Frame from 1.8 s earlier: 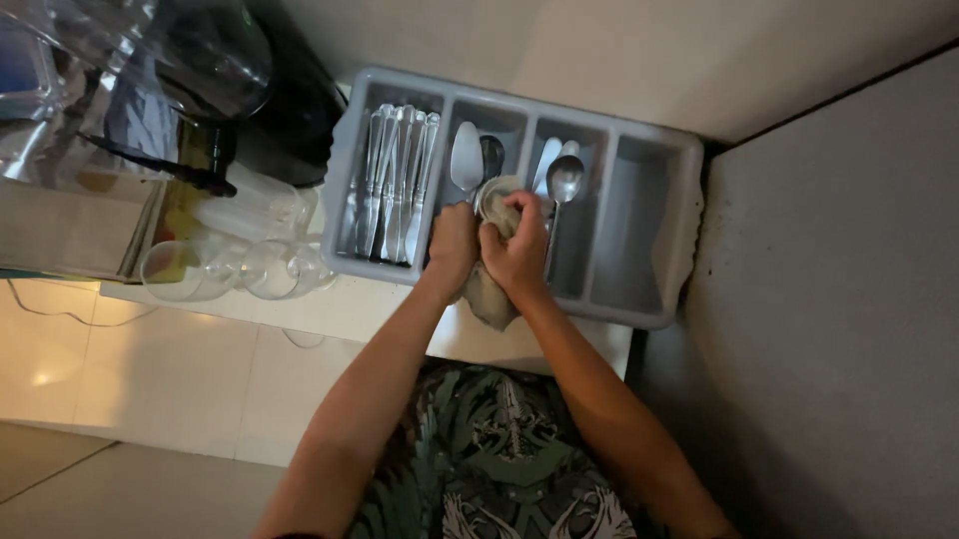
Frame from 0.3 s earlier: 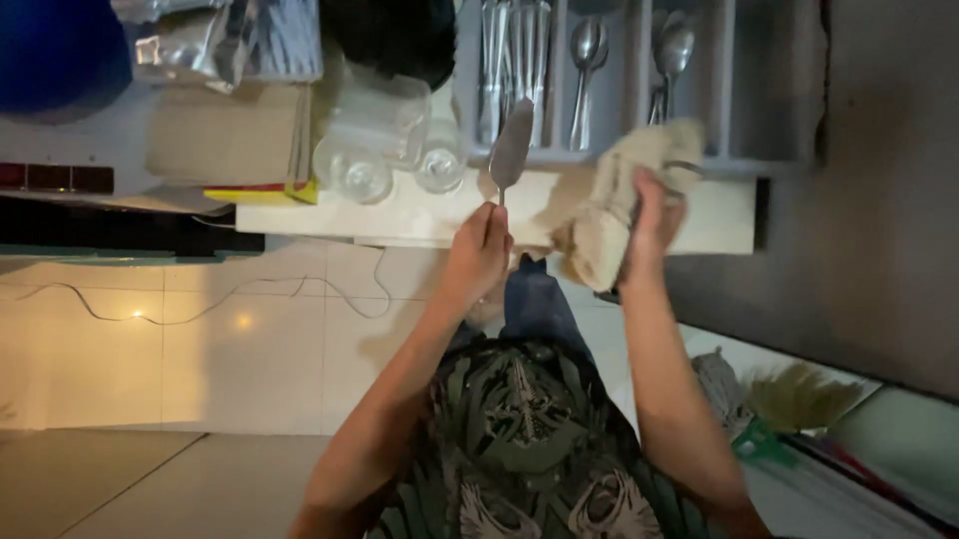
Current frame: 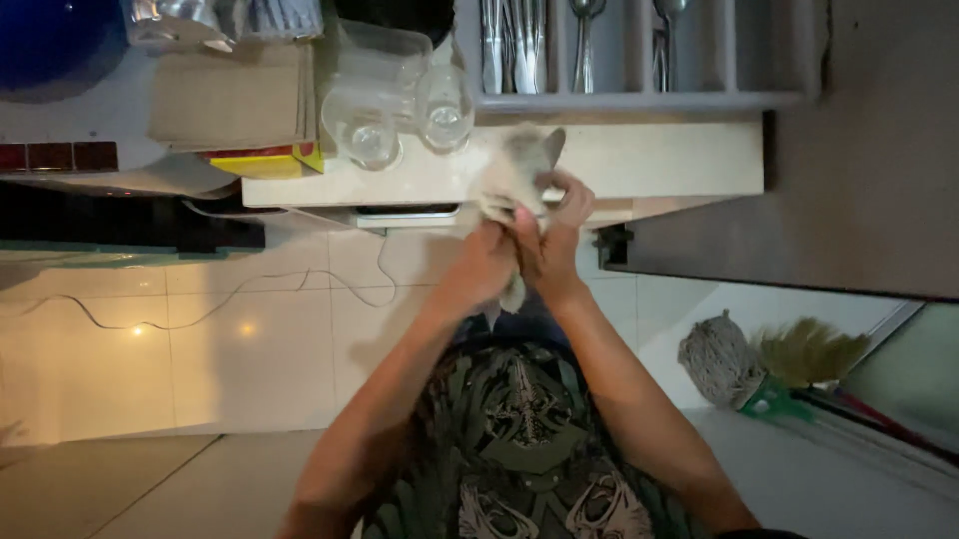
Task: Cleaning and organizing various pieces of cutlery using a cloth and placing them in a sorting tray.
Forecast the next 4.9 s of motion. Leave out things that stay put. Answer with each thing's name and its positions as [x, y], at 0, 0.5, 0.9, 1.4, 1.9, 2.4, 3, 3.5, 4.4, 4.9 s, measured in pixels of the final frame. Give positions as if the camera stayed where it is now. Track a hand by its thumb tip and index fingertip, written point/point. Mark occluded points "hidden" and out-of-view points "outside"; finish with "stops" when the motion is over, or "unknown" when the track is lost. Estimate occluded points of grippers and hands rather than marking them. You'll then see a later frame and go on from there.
beige striped cloth: [517, 187] [527, 219] [599, 202] [532, 228] [538, 210] [596, 178] [568, 217] [555, 196] [547, 201] [553, 189]
metal cake server: [493, 186] [496, 257] [528, 201] [547, 215] [545, 226] [520, 226] [555, 218] [530, 175] [502, 212] [488, 199]
left hand: [512, 229]/[517, 221] [507, 246]/[509, 267] [506, 232]/[501, 248] [537, 231]/[537, 252] [533, 249]/[528, 259] [487, 259]/[494, 262] [534, 246]/[533, 251] [514, 205]/[513, 211] [497, 200]/[507, 207] [499, 191]/[506, 159]
right hand: [519, 209]/[544, 181] [540, 177]/[563, 143] [672, 183]/[640, 166] [552, 194]/[550, 188] [554, 193]/[564, 196] [634, 138]/[591, 138] [590, 171]/[588, 186] [575, 150]/[551, 149] [555, 196]/[553, 204] [582, 166]/[578, 186]

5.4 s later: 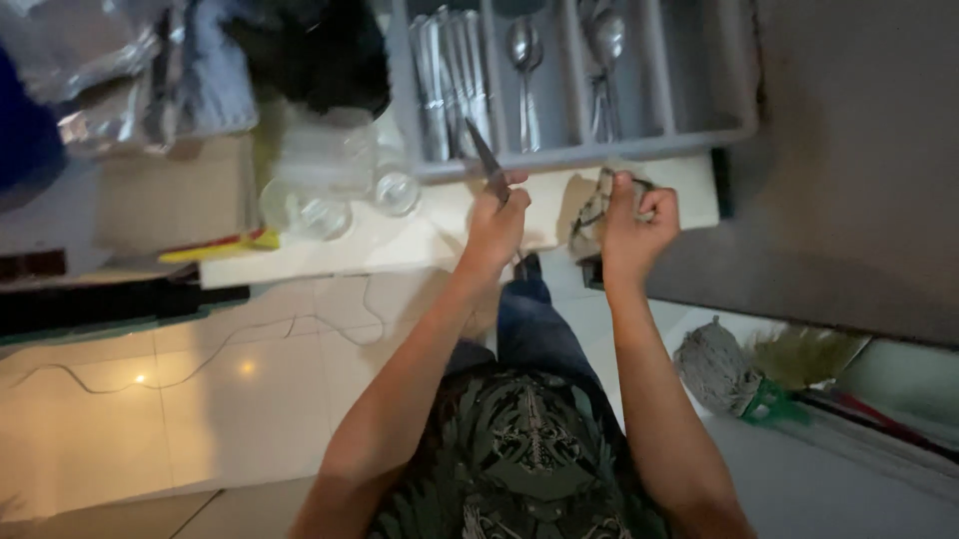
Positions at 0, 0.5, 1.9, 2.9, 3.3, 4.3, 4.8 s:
beige striped cloth: [596, 213] [668, 117] [653, 79] [527, 108] [518, 145] [508, 247] [492, 262]
metal cake server: [491, 172] [580, 77] [608, 6] [537, 75] stops
metal serving spoon: [526, 78] [526, 78] [526, 78] [463, 119] [474, 122] [430, 255] [459, 270]
left hand: [519, 192]/[523, 180] [535, 139]/[550, 121] [552, 155]/[562, 127] [470, 174]/[473, 174] [478, 178]/[472, 168] [444, 266]/[452, 266] [471, 265]/[474, 289]
right hand: [622, 180]/[638, 214] [665, 96]/[677, 140] [612, 103]/[622, 111] [512, 126]/[533, 144] [500, 158]/[528, 175] [548, 191]/[531, 195] [498, 218]/[487, 209]

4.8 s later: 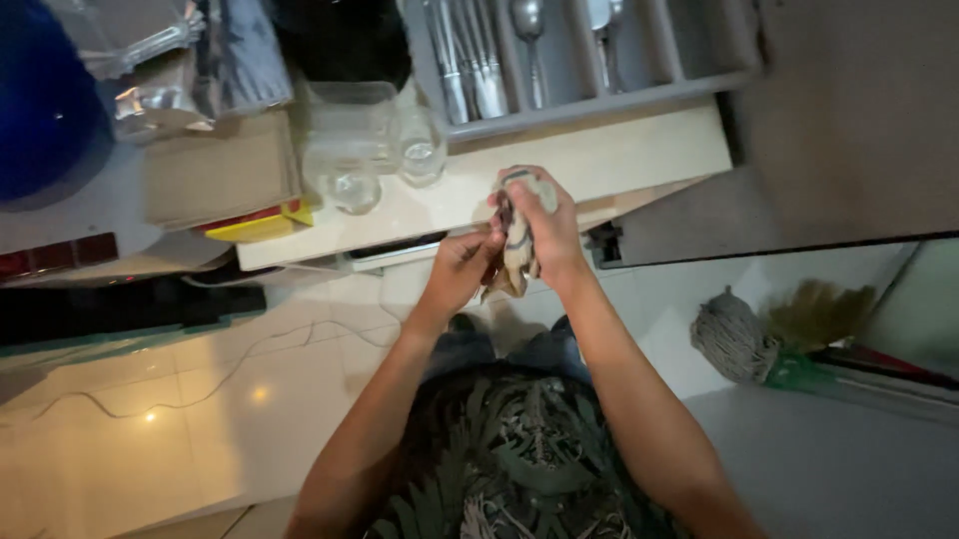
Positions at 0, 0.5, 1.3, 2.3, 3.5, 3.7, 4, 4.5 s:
beige striped cloth: [521, 228] [524, 229] [580, 217] [559, 223] [508, 233] [503, 241] [504, 227] [591, 181]
metal serving spoon: [499, 225] [514, 234] [497, 231] [512, 252] [451, 247] [442, 241] [437, 198] [434, 156]
left hand: [498, 237]/[502, 261] [512, 228]/[521, 240] [469, 219]/[487, 232] [472, 235]/[482, 234] [472, 239]/[468, 254] [471, 230]/[469, 238] [456, 204]/[459, 194] [415, 133]/[451, 126]
right hand: [524, 182]/[511, 176] [541, 185]/[526, 195] [616, 162]/[603, 186] [555, 228]/[564, 213] [522, 184]/[519, 190] [526, 172]/[521, 185] [539, 166]/[533, 179] [662, 114]/[602, 128]

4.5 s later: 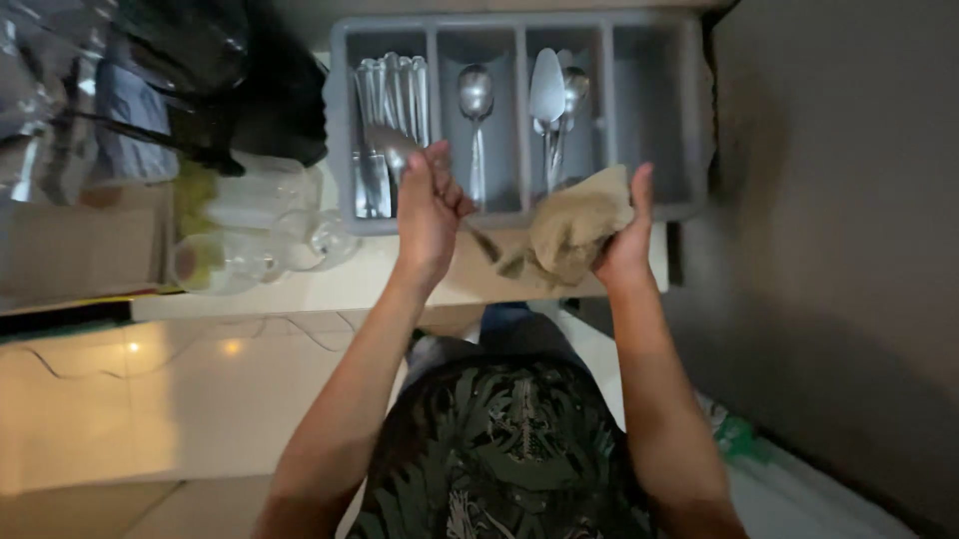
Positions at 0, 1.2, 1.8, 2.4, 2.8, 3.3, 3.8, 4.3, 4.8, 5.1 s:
beige striped cloth: [577, 225] [623, 88] [602, 83] [534, 132] [541, 141] [549, 149] [496, 135] [487, 160] [550, 180] [497, 159]
metal serving spoon: [427, 183] [584, 45] [580, 13] stops
metal serving spoon: [477, 123] [477, 123] [477, 123] [477, 123] [450, 31] outside [491, 77] [488, 71] [485, 66] [530, 110]
left hand: [413, 155]/[449, 153] [561, 106]/[546, 92] [555, 99]/[559, 88] [478, 162]/[479, 148] [458, 153]/[461, 143] [478, 143]/[468, 125] [494, 201]/[508, 186] [491, 218]/[501, 210] [480, 212]/[498, 216] [517, 226]/[523, 227]
right hand: [649, 173]/[593, 177] [645, 29]/[657, 47] [609, 48]/[625, 69] [542, 78]/[557, 90] [556, 81]/[569, 89] [582, 84]/[574, 91] [508, 160]/[518, 144] [484, 185]/[514, 137] [609, 168]/[590, 158] [527, 184]/[532, 182]

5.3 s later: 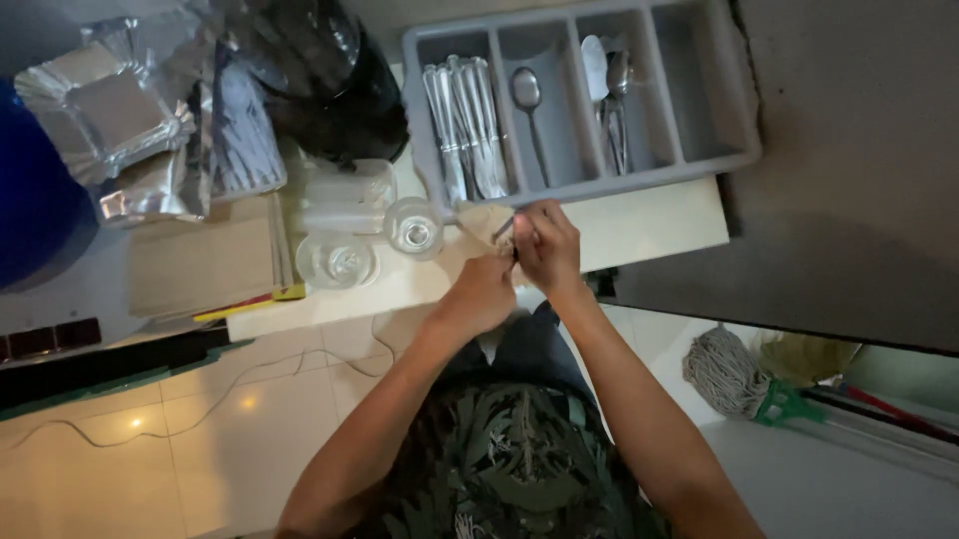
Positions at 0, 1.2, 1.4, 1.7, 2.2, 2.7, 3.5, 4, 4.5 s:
beige striped cloth: [487, 235] [541, 218] [553, 160] [528, 189] [496, 244] [522, 218] [527, 222] [535, 146] [692, 52]
metal serving spoon: [509, 255] [517, 235] [499, 216] [482, 204] [460, 253] [440, 266] [401, 241] [509, 223] [550, 111]
left hand: [503, 277]/[521, 267] [505, 241]/[523, 237] [489, 225]/[495, 253] [500, 217]/[501, 218] [472, 256]/[478, 246] [416, 255]/[422, 273] [448, 248]/[456, 255] [514, 244]/[502, 255] [538, 170]/[531, 183]
right hand: [521, 216]/[520, 220] [535, 208]/[533, 193] [585, 153]/[577, 142] [537, 198]/[528, 179] [484, 241]/[494, 237] [524, 195]/[522, 197] [552, 192]/[540, 190] [504, 185]/[531, 142] [696, 37]/[704, 29]

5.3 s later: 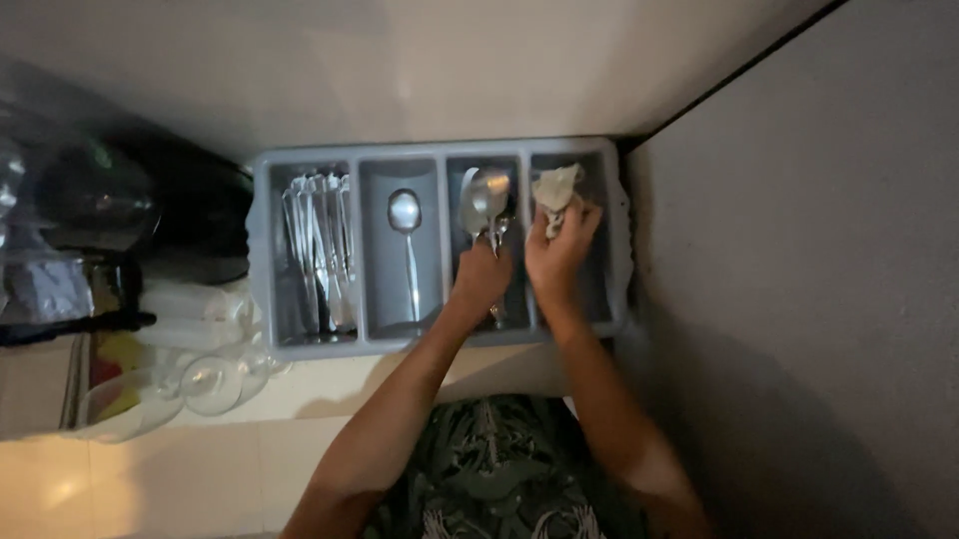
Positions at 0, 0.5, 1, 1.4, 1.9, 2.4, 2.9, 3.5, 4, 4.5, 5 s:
beige striped cloth: [556, 193] [548, 195] [520, 206] [476, 205] [471, 212] [486, 199] [398, 248] [382, 295] [438, 321] [441, 274] [452, 215]
metal serving spoon: [489, 219] [485, 220] [430, 232] stops
plain metal spoon: [408, 240] [408, 240] [408, 240] [408, 240] [393, 236] [376, 232] [360, 283] [336, 363] [367, 359] [377, 319] [389, 275]
left hand: [504, 248]/[492, 246] [491, 255]/[487, 248] [447, 240]/[448, 229] [453, 262]/[439, 238] [422, 262]/[409, 242] [415, 237]/[410, 222] [420, 310]/[425, 307] [392, 358]/[395, 352] [414, 355]/[416, 357] [423, 316]/[429, 313] [431, 277]/[436, 279]
right hand: [544, 207]/[566, 191] [538, 221]/[561, 197] [515, 224]/[527, 202] [472, 223]/[482, 199] [466, 228]/[478, 209] [477, 220]/[490, 202] [409, 279]/[420, 267] [390, 310]/[381, 308] [463, 276]/[454, 284] [465, 240]/[468, 238] [431, 228]/[447, 209]

